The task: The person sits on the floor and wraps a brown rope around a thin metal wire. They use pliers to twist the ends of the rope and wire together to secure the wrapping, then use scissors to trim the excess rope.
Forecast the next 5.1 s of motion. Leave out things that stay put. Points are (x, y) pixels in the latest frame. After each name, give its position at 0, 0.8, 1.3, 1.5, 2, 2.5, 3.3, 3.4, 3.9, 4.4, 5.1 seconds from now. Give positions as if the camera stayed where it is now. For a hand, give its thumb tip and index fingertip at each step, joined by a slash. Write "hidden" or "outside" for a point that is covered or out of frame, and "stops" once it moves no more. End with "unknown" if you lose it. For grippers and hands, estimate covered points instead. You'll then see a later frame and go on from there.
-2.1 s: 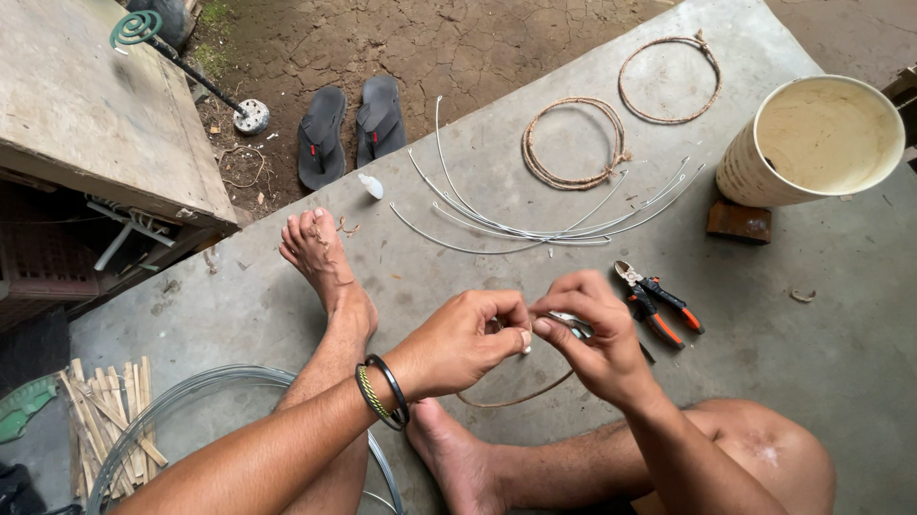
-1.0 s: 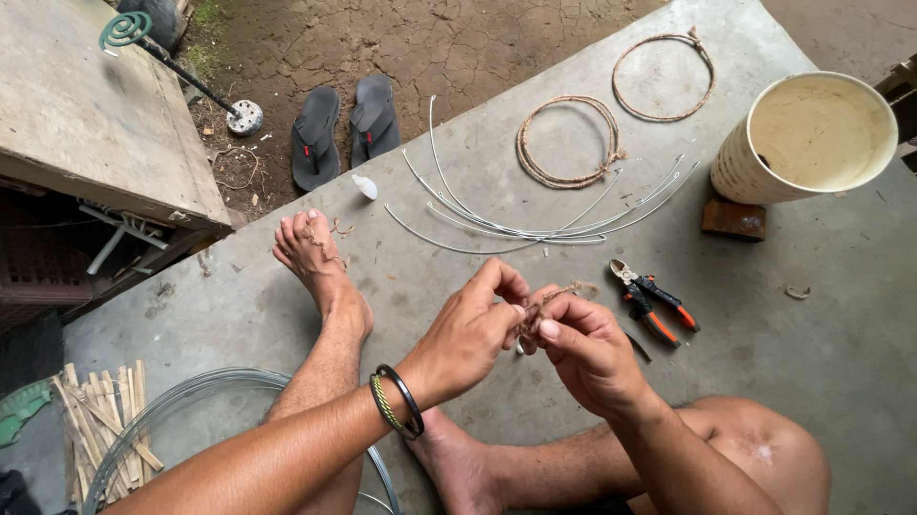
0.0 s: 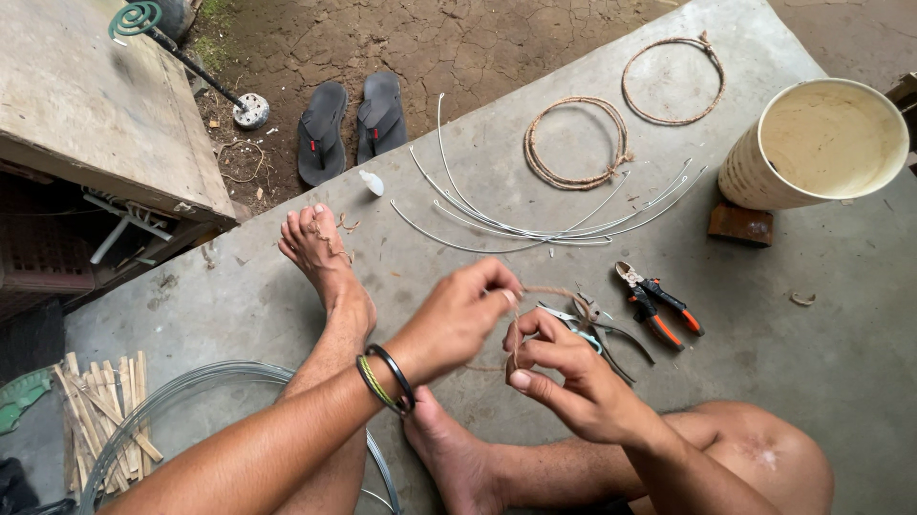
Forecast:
wire ring wrapped in brown rope: (530, 329) (536, 343) (537, 343) (536, 342) (523, 326) (527, 341) (511, 309) (519, 317) (523, 328) (505, 349) (509, 347)
left hand: (509, 298)/(514, 301) (506, 291)/(513, 287) (507, 293)/(513, 288) (506, 294)/(512, 291) (510, 289)/(506, 289) (525, 314)/(534, 311) (498, 304)/(497, 275) (504, 316)/(507, 284) (510, 303)/(513, 276) (510, 300)/(517, 299) (512, 308)/(518, 305)
right hand: (512, 385)/(516, 387) (518, 361)/(515, 355) (540, 358)/(522, 357) (534, 361)/(524, 362) (528, 349)/(523, 346) (528, 324)/(527, 311) (564, 316)/(574, 279) (564, 307)/(549, 274) (539, 336)/(547, 331) (537, 337)/(548, 340) (563, 327)/(561, 328)

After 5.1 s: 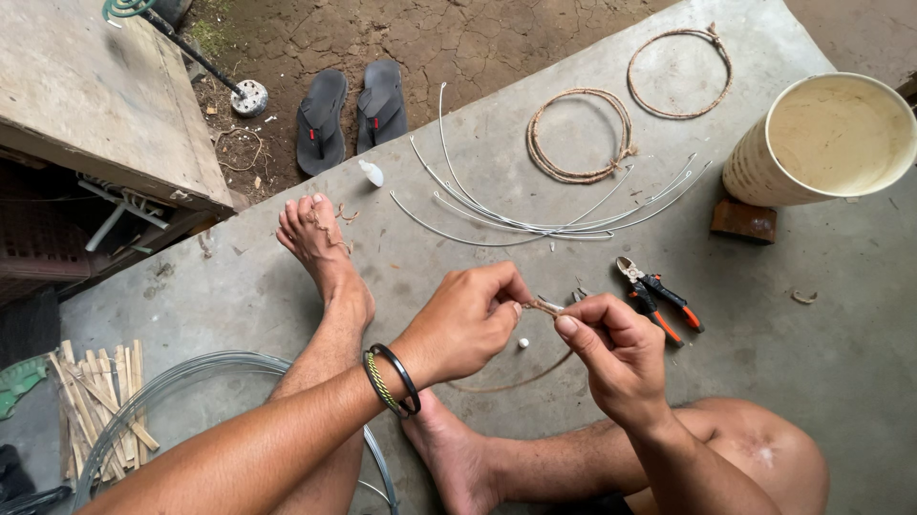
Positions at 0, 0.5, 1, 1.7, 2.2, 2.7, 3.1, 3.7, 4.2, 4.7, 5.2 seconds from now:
wire ring wrapped in brown rope: (510, 345) (552, 349) (544, 369) (546, 365) (556, 352) (550, 349) (523, 352) (505, 351) (514, 365) (523, 398) (534, 363)
left hand: (514, 306)/(520, 303) (534, 340)/(542, 327) (532, 344)/(552, 338) (551, 352)/(544, 344) (537, 360)/(547, 349) (531, 343)/(538, 322) (531, 324)/(533, 320) (521, 315)/(514, 308) (523, 344)/(513, 337) (542, 372)/(541, 362) (529, 351)/(527, 338)
right hand: (566, 325)/(563, 327) (554, 303)/(550, 311) (534, 370)/(506, 338) (532, 346)/(523, 342) (553, 314)/(553, 321) (576, 309)/(578, 310) (562, 345)/(576, 339) (522, 323)/(535, 345) (604, 299)/(567, 282) (548, 342)/(522, 345) (551, 314)/(554, 324)

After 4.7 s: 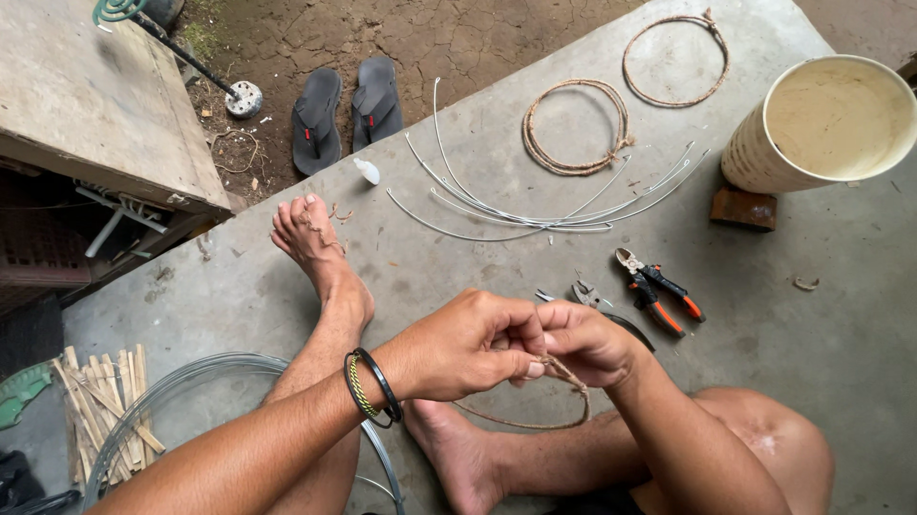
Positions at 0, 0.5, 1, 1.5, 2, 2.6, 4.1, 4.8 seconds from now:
wire ring wrapped in brown rope: (519, 392) (530, 357) (505, 349) (498, 342) (505, 364) (515, 375) (500, 366) (495, 371)
left hand: (536, 366)/(535, 356) (523, 346)/(521, 332) (523, 319)/(525, 314) (509, 309)/(504, 308) (514, 333)/(510, 330) (529, 344)/(526, 343) (503, 305)/(504, 308) (506, 325)/(498, 329)
right hand: (544, 336)/(518, 340) (547, 307)/(550, 318) (546, 342)/(561, 345) (516, 325)/(519, 334) (568, 282)/(537, 287) (546, 355)/(510, 357) (524, 346)/(516, 338) (568, 283)/(544, 287)

